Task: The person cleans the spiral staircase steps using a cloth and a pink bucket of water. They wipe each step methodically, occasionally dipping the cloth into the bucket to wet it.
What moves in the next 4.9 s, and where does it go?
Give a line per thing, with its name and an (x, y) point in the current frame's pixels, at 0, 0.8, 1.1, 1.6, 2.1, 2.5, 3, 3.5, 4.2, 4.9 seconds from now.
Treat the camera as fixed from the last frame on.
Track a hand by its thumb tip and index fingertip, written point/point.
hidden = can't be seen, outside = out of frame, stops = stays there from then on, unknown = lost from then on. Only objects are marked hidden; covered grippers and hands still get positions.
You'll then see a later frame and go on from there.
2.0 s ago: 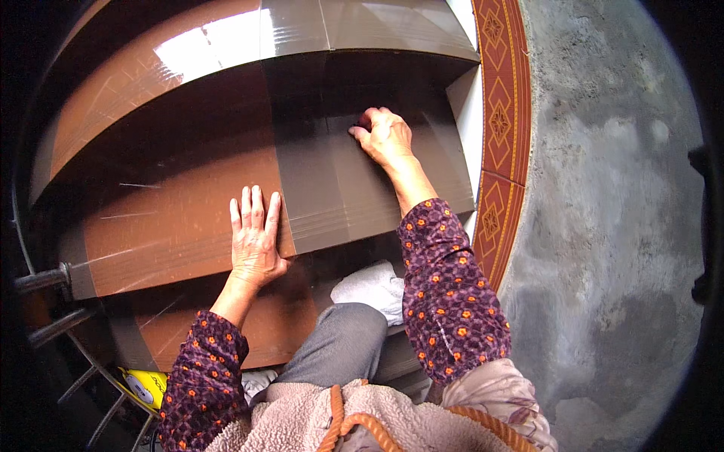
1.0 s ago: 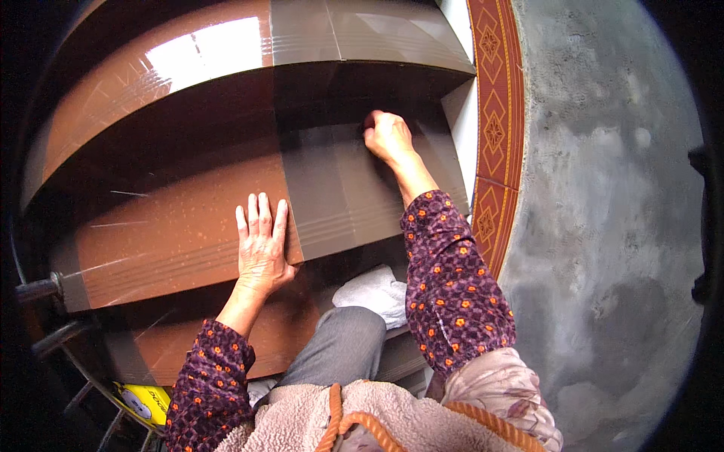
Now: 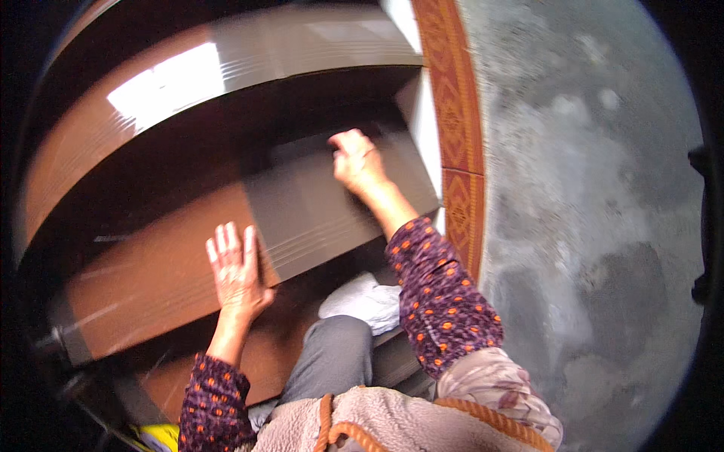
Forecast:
white cleaning cloth: (363, 302) (365, 300) (415, 243) (336, 137) (417, 237) (290, 161) (394, 151) (211, 219) (431, 243) (417, 219)
left hand: (263, 284)/(248, 228) (263, 279)/(246, 227) (264, 280)/(247, 225) (263, 283)/(247, 228) (267, 285)/(247, 227) (264, 285)/(249, 228) (265, 287)/(248, 225) (256, 292)/(223, 259) (253, 280)/(227, 227) (230, 280)/(206, 228)
right hand: (342, 151)/(336, 141) (374, 328)/(371, 304) (435, 253)/(448, 229) (351, 151)/(354, 124) (441, 270)/(441, 238) (295, 194)/(299, 161) (424, 176)/(423, 144) (213, 260)/(202, 232) (439, 236)/(437, 228) (411, 235)/(420, 217)

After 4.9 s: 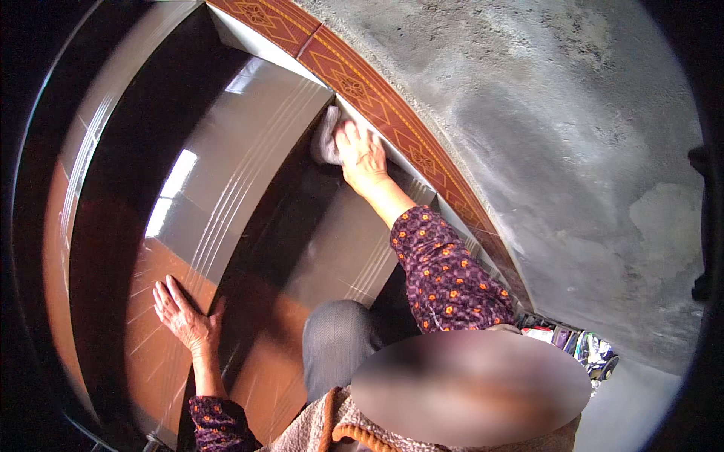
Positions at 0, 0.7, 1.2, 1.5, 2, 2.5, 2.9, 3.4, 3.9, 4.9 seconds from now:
white cleaning cloth: (330, 137) (330, 142) (468, 264) (453, 274) (513, 338) (516, 333) (508, 329) (486, 299) (440, 214) (437, 225)
left hand: (215, 300)/(165, 277) (210, 297)/(163, 276) (206, 295)/(161, 275) (194, 291)/(157, 272) (350, 271)/(321, 253) (575, 373)/(563, 361) (518, 385)/(505, 381) (479, 377)/(468, 372) (489, 353)/(478, 349) (472, 355)/(464, 351)
right hand: (348, 153)/(342, 130) (358, 128)/(346, 124) (478, 254)/(473, 249) (469, 289)/(474, 277) (521, 343)/(518, 327) (527, 337)/(523, 325) (524, 333)/(515, 317) (504, 295)/(488, 291) (461, 221)/(456, 214) (448, 217)/(438, 209)

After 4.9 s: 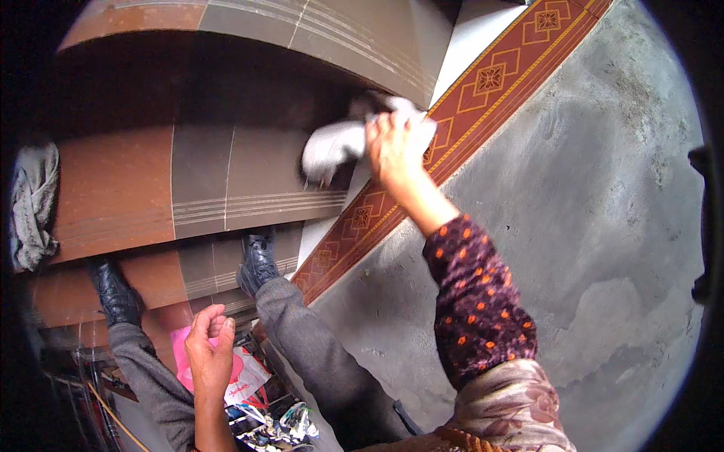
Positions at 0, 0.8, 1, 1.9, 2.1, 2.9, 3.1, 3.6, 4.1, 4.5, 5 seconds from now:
white cleaning cloth: (353, 141) (374, 129) (330, 99) (324, 151) (280, 144) (340, 125) (314, 148) (267, 139) (70, 130) (336, 94) hidden
left hand: (230, 326)/(222, 311) (217, 328)/(208, 310) (210, 329)/(202, 311) (212, 321)/(208, 310) (221, 315)/(219, 306) (211, 314)/(209, 304) (259, 352)/(248, 335) (204, 337)/(187, 318) (184, 336)/(169, 318) (158, 324)/(145, 305) (137, 308)/(129, 291)
right hand: (374, 149)/(375, 133) (392, 125)/(385, 119) (333, 85)/(331, 81) (332, 123)/(341, 126) (294, 138)/(307, 128) (348, 138)/(358, 115) (303, 185)/(324, 162) (280, 155)/(304, 133) (83, 86)/(104, 90) (371, 65)/(361, 53) unknown

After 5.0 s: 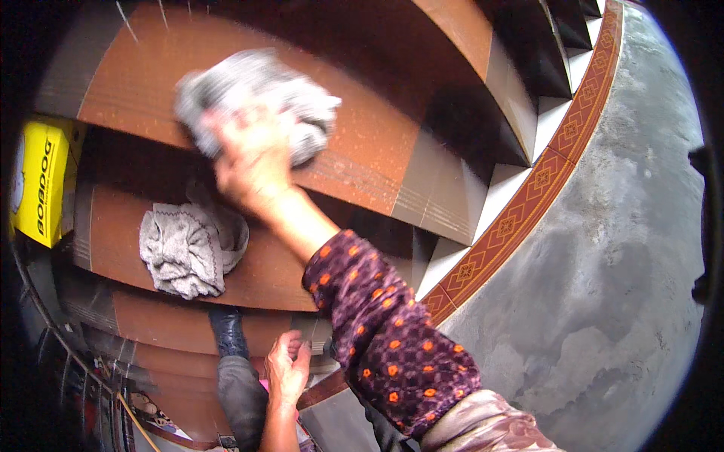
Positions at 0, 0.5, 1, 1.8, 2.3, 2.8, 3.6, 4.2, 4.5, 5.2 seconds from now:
white cleaning cloth: (258, 104) (409, 101) (292, 156) (409, 161) (482, 175) (340, 308) (322, 318) (356, 311) (464, 216) (348, 286)
left hand: (307, 344)/(298, 334) (304, 333)/(294, 321) (276, 328)/(272, 319) (299, 334)/(296, 326) (308, 323)/(306, 317) (314, 327)/(304, 294) (306, 328)/(295, 300) (326, 322)/(324, 297) (352, 320)/(354, 303) (199, 262)/(177, 218)
right hand: (243, 155)/(226, 125) (366, 77)/(386, 70) (293, 207)/(287, 187) (391, 190)/(394, 169) (460, 152)/(471, 148) (385, 302)/(370, 280) (454, 158)/(456, 147) (388, 328)/(383, 289) (477, 231)/(481, 208) (366, 288)/(365, 270)

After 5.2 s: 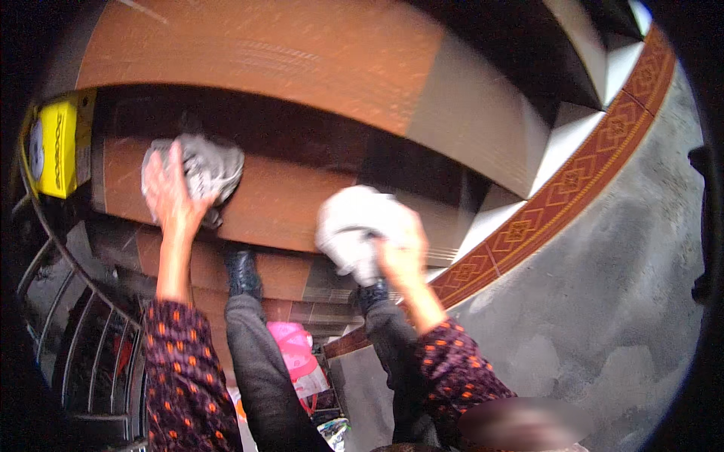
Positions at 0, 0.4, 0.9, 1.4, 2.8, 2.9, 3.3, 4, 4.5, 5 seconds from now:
white cleaning cloth: (362, 228) (394, 197) (203, 217) (346, 212) (110, 88) (134, 87) (290, 146) (119, 138) (270, 205) (235, 214)
grey rag with zigzag stitching: (195, 175) (255, 287) (255, 392) (210, 401) (144, 318) (147, 314) (150, 319) (162, 330) (161, 336) (184, 342)
left hand: (201, 195)/(175, 152) (239, 306)/(241, 288) (293, 432)/(303, 417) (227, 424)/(235, 412) (178, 366)/(180, 352) (176, 362)/(180, 348) (169, 354)/(173, 342) (197, 372)/(204, 356) (177, 364)/(181, 355) (180, 356)/(187, 343)
right hand: (385, 233)/(384, 210) (373, 177)/(389, 173) (201, 241)/(182, 222) (353, 219)/(374, 208) (130, 68)/(126, 64) (172, 70)/(167, 64) (283, 132)/(307, 129) (114, 153)/(100, 129) (272, 223)/(274, 205) (231, 226)/(226, 207)

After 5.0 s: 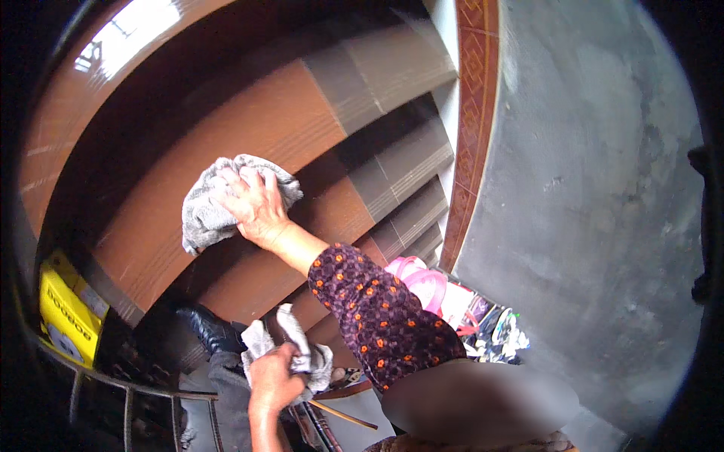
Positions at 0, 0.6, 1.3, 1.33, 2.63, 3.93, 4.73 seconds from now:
white cleaning cloth: (232, 198) (421, 161) (445, 164) (447, 155) (424, 129) (434, 129) (401, 131)
grey rag with zigzag stitching: (286, 356) (209, 146) (237, 122) (238, 123) (230, 120) (214, 115) (222, 115)
left hand: (298, 375)/(295, 357) (210, 174)/(195, 143) (255, 135)/(241, 103) (256, 134)/(243, 102) (251, 128)/(226, 99) (232, 111)/(218, 82) (239, 119)/(224, 87)
right hand: (240, 213)/(218, 198) (431, 168)/(431, 148) (456, 157)/(455, 150) (455, 146)/(452, 137) (426, 136)/(437, 132) (432, 148)/(432, 139) (400, 133)/(407, 123)

